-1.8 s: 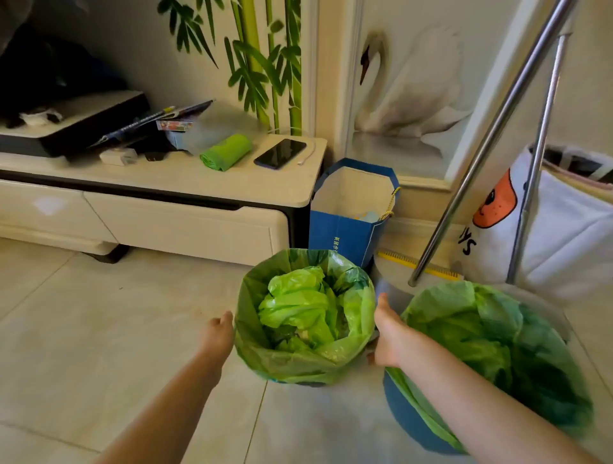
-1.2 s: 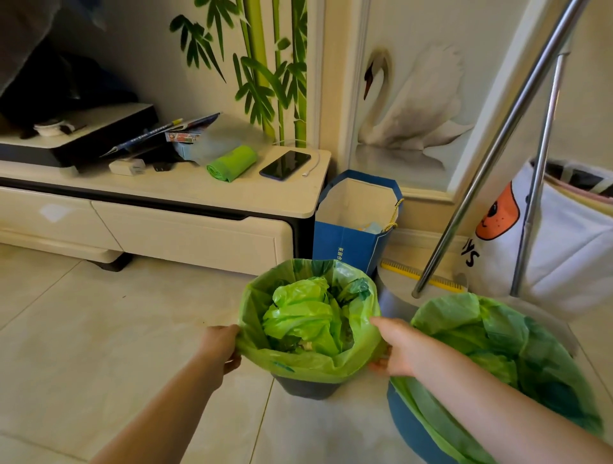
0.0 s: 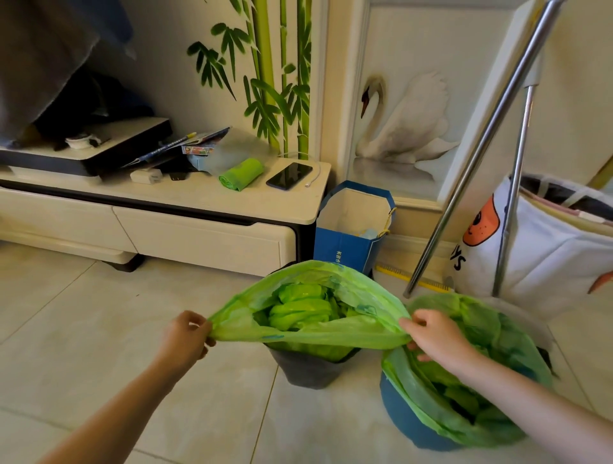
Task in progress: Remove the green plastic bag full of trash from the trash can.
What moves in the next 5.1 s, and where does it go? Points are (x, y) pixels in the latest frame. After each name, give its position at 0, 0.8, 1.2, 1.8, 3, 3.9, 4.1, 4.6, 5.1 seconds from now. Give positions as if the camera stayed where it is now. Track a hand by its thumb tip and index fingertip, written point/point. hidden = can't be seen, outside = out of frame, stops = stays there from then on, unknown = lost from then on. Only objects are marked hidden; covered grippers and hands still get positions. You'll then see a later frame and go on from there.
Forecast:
green plastic drawstring trash bag: (308, 311) (316, 298) (318, 276) (351, 217) (308, 427) (282, 428) (272, 429) stops
left hand: (207, 324)/(207, 329) (241, 286)/(248, 291) (244, 239)/(251, 241) (208, 104)/(221, 102) (173, 382)/(179, 388) (185, 350)/(183, 367) (254, 329)/(259, 343) (417, 337)/(415, 348) (383, 336)/(383, 351)
right hand: (398, 321)/(408, 333) (390, 260)/(381, 265) (392, 199)/(384, 194) (469, 41)/(473, 37) (417, 367)/(412, 355) (392, 387)/(385, 380) (442, 371)/(431, 369) (553, 384)/(548, 387) (536, 386)/(527, 389)

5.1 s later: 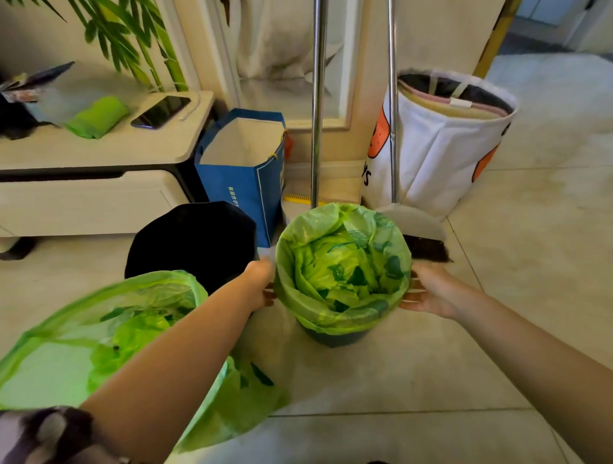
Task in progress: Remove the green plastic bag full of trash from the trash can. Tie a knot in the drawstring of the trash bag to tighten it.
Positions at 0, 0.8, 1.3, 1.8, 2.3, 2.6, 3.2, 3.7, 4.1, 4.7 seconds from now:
green plastic drawstring trash bag with lime print: (343, 268) (342, 249) (339, 251) (336, 205) (320, 134) (330, 179) outside (306, 421) (318, 410) (321, 421)
left hand: (265, 258)/(273, 272) (277, 222)/(278, 217) (223, 239)/(230, 233) (196, 164)/(209, 150) (52, 2)/outside outside (175, 223)/(191, 246) (192, 357)/(219, 360) (211, 320)/(212, 323) (248, 318)/(252, 319)
right hand: (402, 269)/(394, 273) (400, 215)/(393, 205) (453, 227)/(441, 223) (482, 119)/(475, 113) outside unknown

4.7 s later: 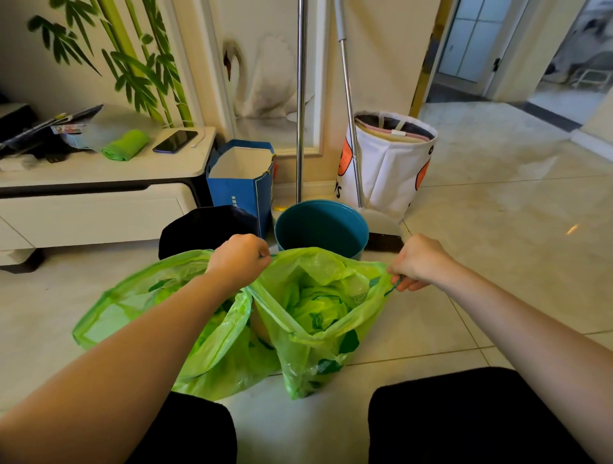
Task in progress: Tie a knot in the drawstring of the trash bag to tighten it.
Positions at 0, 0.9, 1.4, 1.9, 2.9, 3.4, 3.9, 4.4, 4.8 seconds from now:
green plastic drawstring trash bag with lime print: (318, 316) (319, 305) (322, 318) (322, 321) (331, 330) (327, 332) (324, 334) (320, 329) (318, 337)
left hand: (269, 254)/(270, 258) (277, 169)/(285, 176) (301, 192)/(316, 186) (331, 217)/(327, 203) (344, 271)/(337, 283) (338, 269)/(338, 260) (327, 271)/(330, 270) (309, 249)/(314, 256) (317, 273)/(325, 279)
right hand: (391, 270)/(394, 281) (371, 189)/(370, 166) (349, 196)/(344, 196) (329, 208)/(328, 211) (358, 180)/(352, 180) (347, 180)/(339, 173) (371, 179)/(360, 175) (372, 176)/(365, 175) (351, 184)/(342, 182)

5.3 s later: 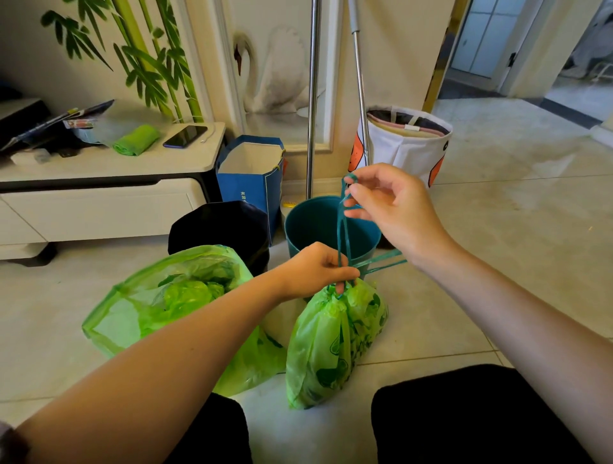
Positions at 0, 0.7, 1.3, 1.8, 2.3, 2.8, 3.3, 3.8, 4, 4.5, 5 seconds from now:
green plastic drawstring trash bag with lime print: (332, 341) (329, 335) (327, 337) (328, 337) (327, 337) (329, 338) (332, 333) (336, 333) (337, 332) (344, 331) (344, 331)
left hand: (359, 271)/(348, 289) (326, 246)/(337, 259) (317, 269)/(322, 261) (313, 265)/(312, 256) (316, 260)/(314, 257) (316, 262)/(312, 261) (295, 274)/(291, 269) (280, 265)/(276, 276) (269, 291)/(264, 300) (213, 272)/(217, 271) (117, 303)/(118, 284)
right hand: (353, 188)/(346, 180) (346, 264)/(343, 283) (319, 272)/(314, 269) (325, 275)/(316, 278) (323, 263)/(319, 259) (336, 245)/(334, 247) (348, 226)/(345, 227) (387, 236)/(380, 240) (394, 245)/(387, 249) (344, 227)/(354, 219) (247, 257)/(262, 260)

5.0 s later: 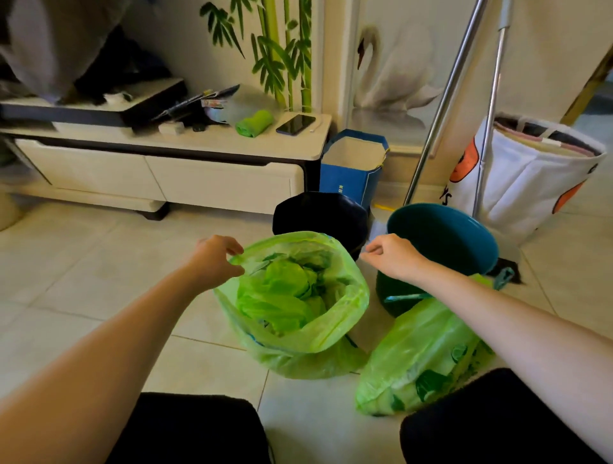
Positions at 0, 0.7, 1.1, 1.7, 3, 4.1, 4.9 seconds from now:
green plastic drawstring trash bag: (292, 306) (297, 302) (300, 301) (292, 301) (317, 351) (344, 341) (321, 339)
left hand: (241, 270)/(242, 253) (255, 329)/(254, 324) (267, 314)/(266, 311) (239, 244)/(237, 250) (304, 174)/(308, 176) (353, 248)/(339, 261) (323, 262)/(321, 255)
right hand: (361, 253)/(370, 259) (320, 242)/(330, 231) (317, 238)/(317, 239) (306, 190)/(303, 192) (319, 167)/(315, 172) (348, 133)/(338, 152) (360, 157)/(352, 172)

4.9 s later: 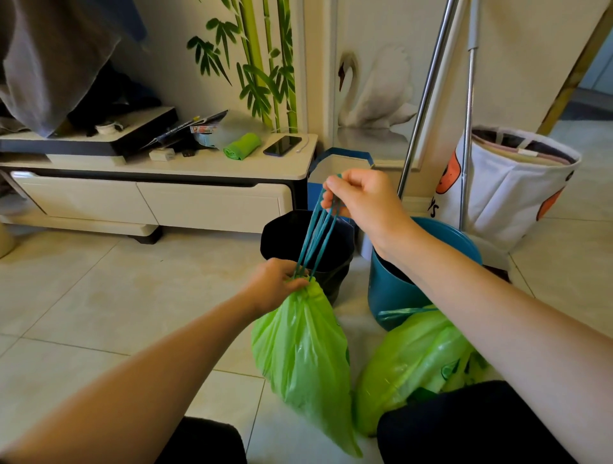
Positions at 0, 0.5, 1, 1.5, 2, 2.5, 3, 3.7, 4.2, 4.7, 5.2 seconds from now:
green plastic drawstring trash bag: (306, 359) (307, 358) (300, 370) (295, 360) (295, 368) (290, 369) (289, 371) (290, 368) (288, 363) stops
left hand: (307, 281)/(305, 274) (292, 264)/(296, 274) (315, 295)/(308, 298) (293, 269)/(295, 286) (287, 285)/(290, 288) (274, 293)/(276, 289) (274, 289)/(271, 282) (275, 281)/(272, 282) (274, 283)/(275, 279) (276, 282)/(271, 280) (262, 288)/(260, 286)
right hand: (331, 180)/(323, 195) (350, 181)/(340, 194) (322, 189)/(314, 200) (318, 283)/(320, 297) (289, 290)/(283, 282) (278, 294)/(276, 292) (275, 290)/(278, 291) (280, 283)/(274, 283) (271, 269)/(278, 285) (282, 280)/(301, 285) (305, 256)/(311, 254)

